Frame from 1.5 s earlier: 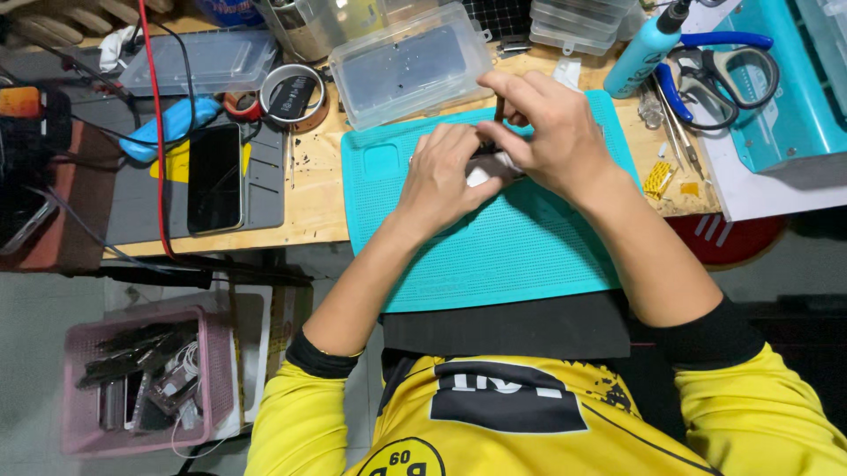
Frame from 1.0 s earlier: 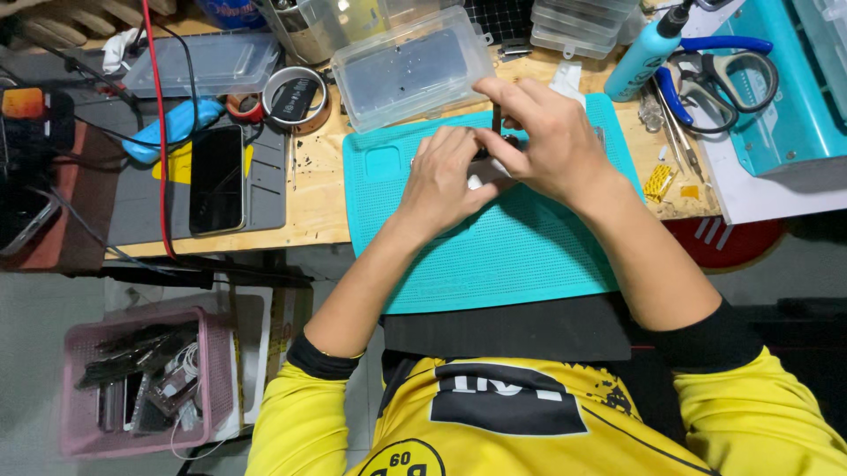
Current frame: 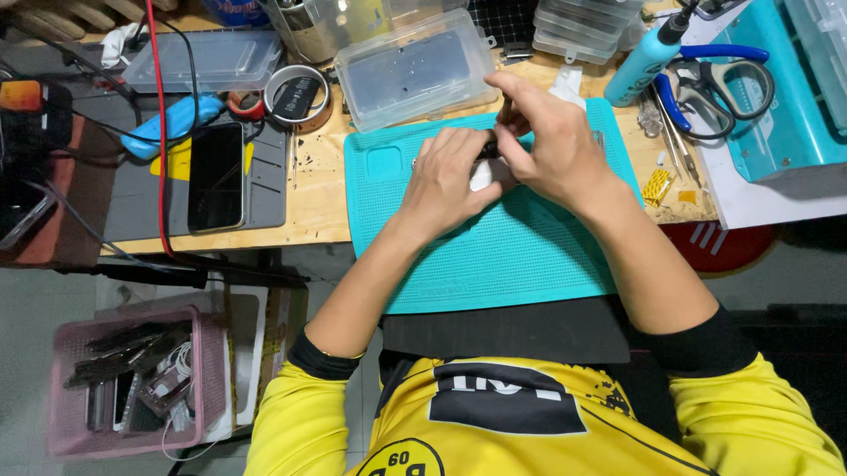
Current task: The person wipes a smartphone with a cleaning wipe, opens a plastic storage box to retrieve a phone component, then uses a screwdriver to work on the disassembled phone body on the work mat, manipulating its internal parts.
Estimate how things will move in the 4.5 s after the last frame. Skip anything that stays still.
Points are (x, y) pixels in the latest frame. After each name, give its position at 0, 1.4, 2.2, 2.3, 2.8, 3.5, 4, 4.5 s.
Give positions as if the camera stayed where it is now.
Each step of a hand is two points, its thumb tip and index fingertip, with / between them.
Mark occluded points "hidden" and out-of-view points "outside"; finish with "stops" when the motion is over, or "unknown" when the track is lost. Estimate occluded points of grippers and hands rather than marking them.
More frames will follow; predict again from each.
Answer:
bronze precision screwdriver: (504, 112) (506, 112) (512, 112) (510, 110) (509, 111) (509, 110) (510, 111) (449, 63)
disassembled phone body: (482, 168) (477, 168) (475, 170) (474, 170) (472, 169) (473, 169) (475, 170) (428, 182)
left hand: (507, 184)/(494, 139) (484, 205)/(472, 129) (472, 205)/(459, 135) (472, 204)/(458, 136) (471, 204)/(457, 136) (470, 205)/(455, 138) (472, 205)/(457, 136) (425, 213)/(404, 142)
right hand: (495, 130)/(490, 76) (497, 134)/(494, 68) (499, 133)/(500, 66) (498, 134)/(497, 66) (498, 137)/(496, 69) (498, 134)/(498, 68) (494, 141)/(500, 64) (455, 72)/(451, 59)

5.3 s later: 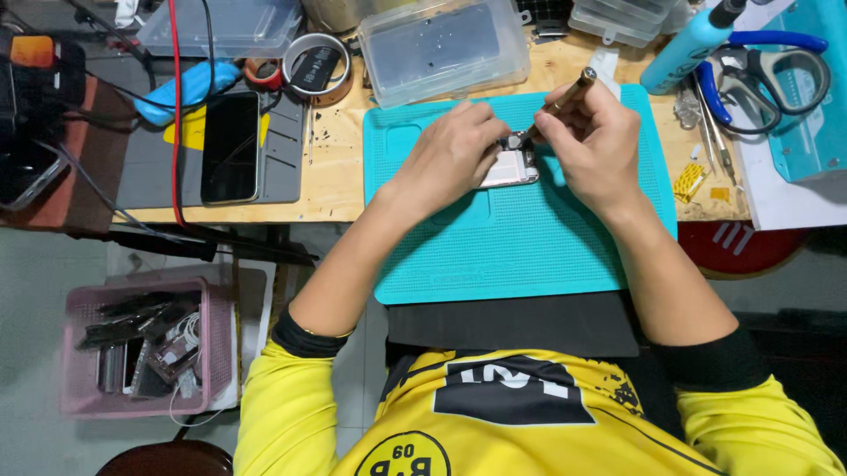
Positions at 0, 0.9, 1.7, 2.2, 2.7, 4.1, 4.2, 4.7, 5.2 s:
bronze precision screwdriver: (556, 106) (565, 105) (566, 105) (567, 105) (567, 105) (569, 105) (569, 106) (547, 109) (536, 115)
left hand: (497, 152)/(503, 137) (508, 135)/(501, 135) (501, 143)/(502, 136) (506, 135)/(501, 132) (503, 140)/(500, 135) (502, 142)/(503, 140) (499, 143)/(503, 139) (492, 151)/(491, 137) (491, 156)/(489, 141)
right hand: (541, 116)/(550, 106) (542, 113)/(552, 105) (545, 114)/(554, 104) (547, 115)/(555, 104) (546, 115)/(554, 104) (548, 114)/(556, 104) (548, 113)/(556, 104) (532, 128)/(565, 57) (522, 132)/(538, 73)

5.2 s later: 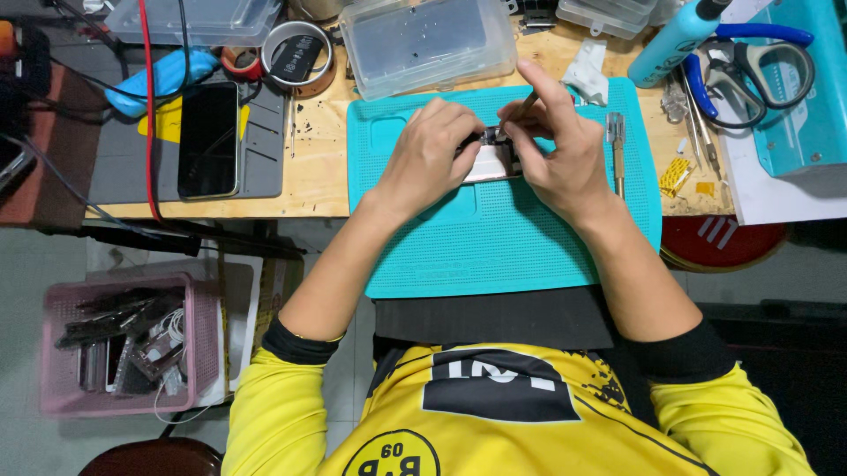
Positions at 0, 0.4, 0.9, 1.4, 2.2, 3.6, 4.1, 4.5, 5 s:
bronze precision screwdriver: (521, 108) (507, 113) (507, 108) (521, 95) (567, 72) (534, 103) (536, 100) (524, 99) (527, 94)
left hand: (478, 150)/(476, 135) (475, 148)/(475, 136) (477, 148)/(472, 137) (478, 148)/(474, 131) (433, 28)/(427, 15) (504, 183)/(499, 123) stops
right hand: (508, 125)/(523, 65) (501, 133)/(499, 71) (497, 129)/(501, 57) (504, 124)/(523, 50) (551, 90)/(610, 6) (512, 121)/(530, 59) (513, 112)/(531, 63) (504, 116)/(513, 63) (518, 110)/(514, 56)

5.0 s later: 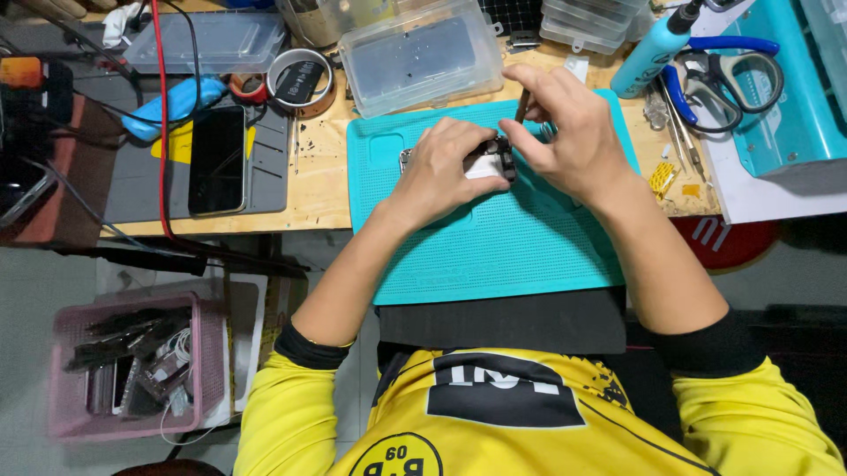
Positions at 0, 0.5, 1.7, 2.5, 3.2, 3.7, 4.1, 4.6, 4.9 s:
left hand: (504, 189)/(493, 138) (500, 191)/(501, 129) (504, 150)/(504, 144) (503, 153)/(501, 145) (505, 156)/(498, 146) (497, 161)/(488, 148) (495, 157)/(485, 144) (475, 176)/(464, 133) (466, 185)/(454, 144)

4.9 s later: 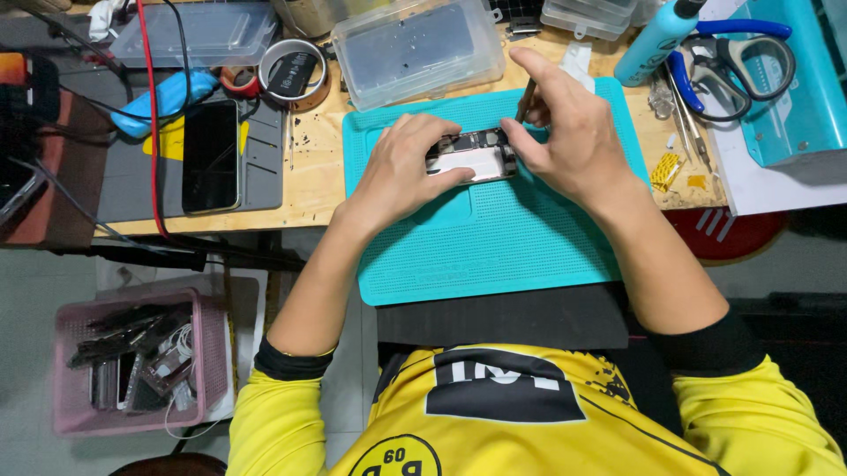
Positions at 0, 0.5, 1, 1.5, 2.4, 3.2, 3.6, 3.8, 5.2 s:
left hand: (467, 177)/(454, 135) (464, 177)/(451, 135) (468, 188)/(453, 136) (467, 188)/(453, 133) (467, 189)/(453, 133) (466, 188)/(452, 133) (468, 188)/(453, 134) (467, 189)/(453, 134) (477, 189)/(471, 126)

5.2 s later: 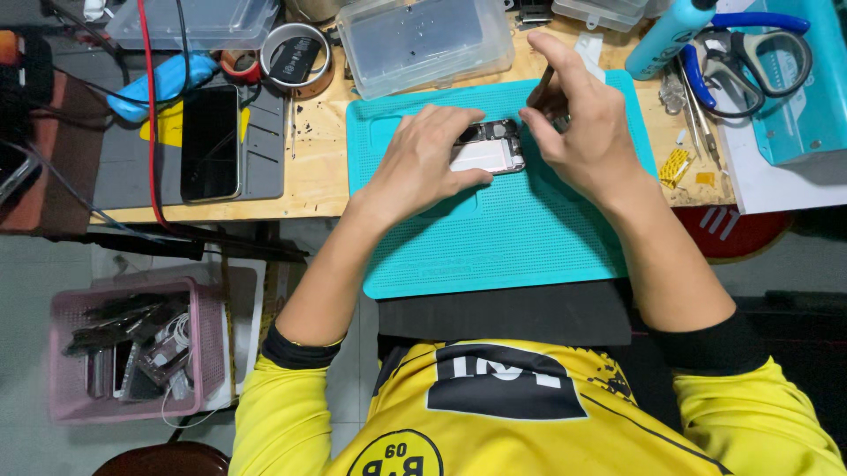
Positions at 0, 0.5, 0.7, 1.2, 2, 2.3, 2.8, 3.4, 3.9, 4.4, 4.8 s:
bronze precision screwdriver: (540, 89) (538, 86) (539, 87) (540, 85) (543, 84) (541, 41) outside (578, 103) (566, 114) stops
left hand: (484, 182)/(479, 116) (467, 176)/(456, 112) (467, 177)/(456, 113) (475, 175)/(462, 112) (460, 171)/(447, 109) (441, 153)/(421, 100) (396, 151)/(377, 113) (515, 183)/(514, 121) (515, 175)/(515, 113) stops
right hand: (525, 113)/(534, 37) (522, 113)/(531, 35) (524, 111)/(531, 36) (523, 115)/(532, 36) (525, 109)/(539, 26) (528, 65)/(544, 1) outside (562, 117)/(597, 47) (555, 127)/(578, 58) stops

